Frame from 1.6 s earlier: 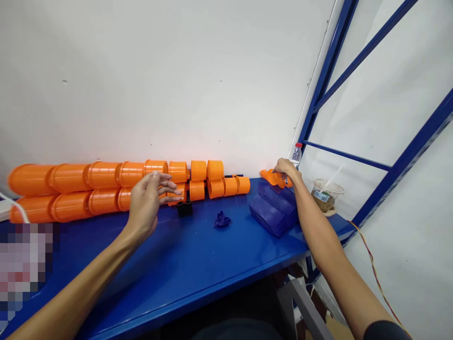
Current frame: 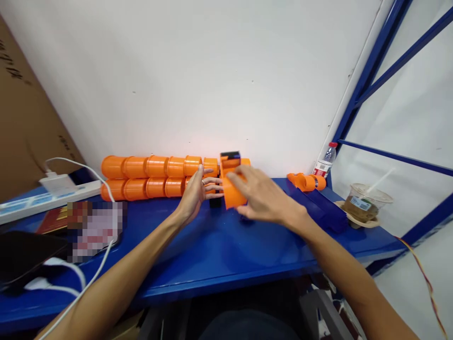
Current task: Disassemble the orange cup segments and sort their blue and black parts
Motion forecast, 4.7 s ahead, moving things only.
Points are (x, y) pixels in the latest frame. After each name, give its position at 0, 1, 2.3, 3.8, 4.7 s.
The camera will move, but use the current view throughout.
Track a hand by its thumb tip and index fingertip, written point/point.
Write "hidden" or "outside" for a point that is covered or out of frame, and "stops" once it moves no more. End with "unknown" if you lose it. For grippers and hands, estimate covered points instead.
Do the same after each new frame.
orange cup segment: (233, 183) (219, 222) (202, 212) (191, 184) (192, 185)
small blue clip: (236, 155) (234, 190) (256, 229) stops
black roller: (228, 155) (228, 189) (216, 182) (225, 200) (224, 199)
left hand: (206, 163)/(214, 172) (230, 184)/(220, 192) (213, 175)/(215, 181) (166, 155)/(177, 159) (170, 155)/(181, 160)
right hand: (237, 201)/(225, 182) (227, 195)/(231, 193) (252, 199)/(252, 201) (226, 199)/(226, 198) (224, 201)/(226, 195)

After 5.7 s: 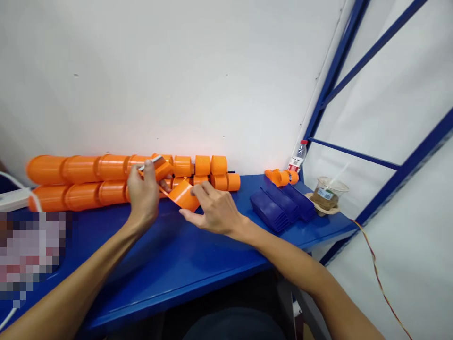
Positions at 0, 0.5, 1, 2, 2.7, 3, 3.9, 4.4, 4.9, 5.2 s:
orange cup segment: (177, 187) (267, 169) (262, 178) stops
orange cup segment: (234, 182) (234, 182) (234, 182) (234, 182) (234, 179) (238, 152) (190, 219) (181, 211) (173, 205) (177, 209)
small blue clip: hidden hidden hidden hidden hidden (251, 132) (206, 181) (224, 171) (232, 221) (232, 221)
black roller: hidden hidden hidden hidden hidden (245, 131) (198, 180) (187, 175) (176, 170) (183, 173)
left hand: (151, 156)/(157, 167) (168, 160)/(167, 169) (170, 162)/(171, 169) (170, 166)/(173, 171) (172, 164)/(172, 170) (173, 162)/(175, 168) (195, 175)/(189, 199) unknown
right hand: (178, 211)/(187, 198) (268, 161)/(271, 159) (265, 171)/(268, 171) (267, 181)/(265, 176) (241, 189)/(235, 179) (243, 166)/(239, 150) (199, 187)/(204, 187) (224, 168)/(232, 176) (234, 214)/(239, 215) (222, 187)/(223, 192)

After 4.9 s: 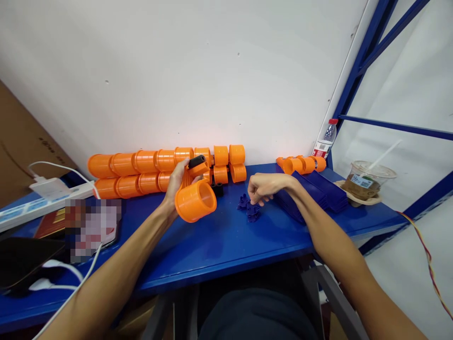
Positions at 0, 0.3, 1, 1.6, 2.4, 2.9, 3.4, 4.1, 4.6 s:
orange cup segment: (195, 194) (199, 197) (199, 191) (191, 187) (182, 181) (190, 186) (271, 155) (273, 166) (271, 168)
black roller: (196, 161) (203, 164) (233, 155) (229, 188) (229, 187) (227, 188) stops
right hand: (254, 203)/(259, 204) (240, 177)/(242, 181) (236, 157)/(243, 159) (230, 189)/(226, 183) (232, 184)/(226, 176) (213, 201)/(186, 190) (279, 163)/(272, 155) (284, 169)/(273, 159) (240, 162)/(230, 146)

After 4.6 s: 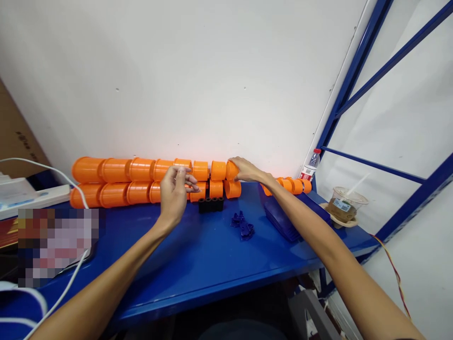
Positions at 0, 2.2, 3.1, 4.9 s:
orange cup segment: (233, 170) (193, 202) (209, 224) (195, 193)
black roller: hidden (197, 171) (219, 189) hidden
left hand: (187, 165)/(190, 172) (191, 167)/(192, 175) (217, 184)/(208, 195) (173, 160)/(179, 174)
right hand: (236, 179)/(228, 163) (254, 184)/(256, 187) (219, 192)/(216, 187) (219, 207)/(195, 184)

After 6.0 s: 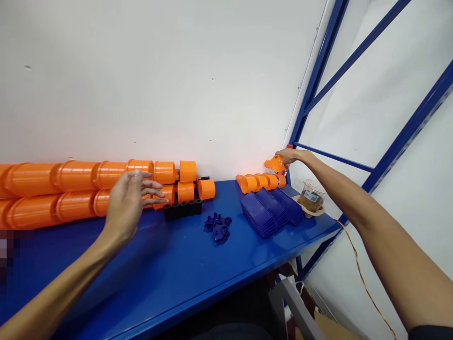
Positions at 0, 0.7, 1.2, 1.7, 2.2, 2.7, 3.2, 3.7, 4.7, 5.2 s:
orange cup segment: (206, 189) (206, 189) (206, 189) (205, 189) (178, 189) (173, 229) (158, 234) (164, 227) (170, 237) (149, 210)
small blue clip: hidden hidden hidden hidden (196, 152) (189, 187) (196, 191) (226, 211) hidden hidden
black roller: (205, 178) (205, 178) (205, 178) (197, 167) (186, 152) (179, 187) (173, 188) (169, 184) (185, 193) (214, 196)
left hand: (145, 166)/(148, 178) (143, 173)/(151, 179) (144, 172)/(148, 177) (147, 170)/(150, 178) (146, 164)/(162, 175) (174, 179)/(168, 204) (172, 180)/(165, 202) (170, 178)/(166, 196) (185, 187)/(182, 204) (130, 167)/(149, 174)
right hand: (287, 167)/(279, 164) (272, 158)/(275, 155) (280, 164)/(276, 155) (212, 199)/(203, 186) (200, 202)/(183, 183) (177, 197)/(187, 191) (195, 191)/(195, 191) (226, 209)/(233, 211) (187, 198)/(189, 194) (213, 195)/(211, 192)

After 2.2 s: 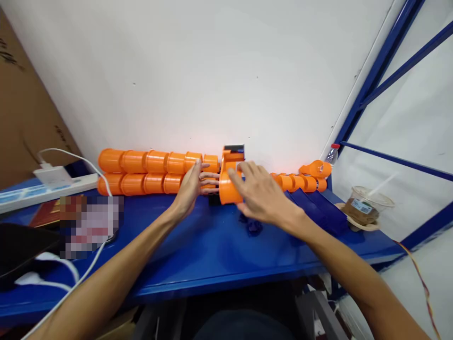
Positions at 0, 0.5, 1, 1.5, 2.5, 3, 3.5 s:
orange cup segment: (231, 179) (224, 213) (215, 215) (218, 210) (222, 219) (206, 194) (208, 196)
small blue clip: (241, 148) (232, 180) (236, 184) (261, 207) hidden hidden hidden
black roller: (232, 148) (224, 179) (220, 179) (217, 175) (228, 185) (249, 191) (240, 200)
left hand: (204, 157)/(212, 167) (222, 171)/(215, 191) (220, 172)/(213, 190) (218, 170)/(214, 185) (229, 179)/(225, 194) (191, 158)/(204, 165) (196, 157)/(207, 165)
right hand: (241, 194)/(229, 176) (221, 187)/(229, 183) (237, 184)/(235, 184) (261, 205)/(268, 208) (229, 190)/(231, 186) (249, 190)/(248, 187) (239, 209)/(239, 199)

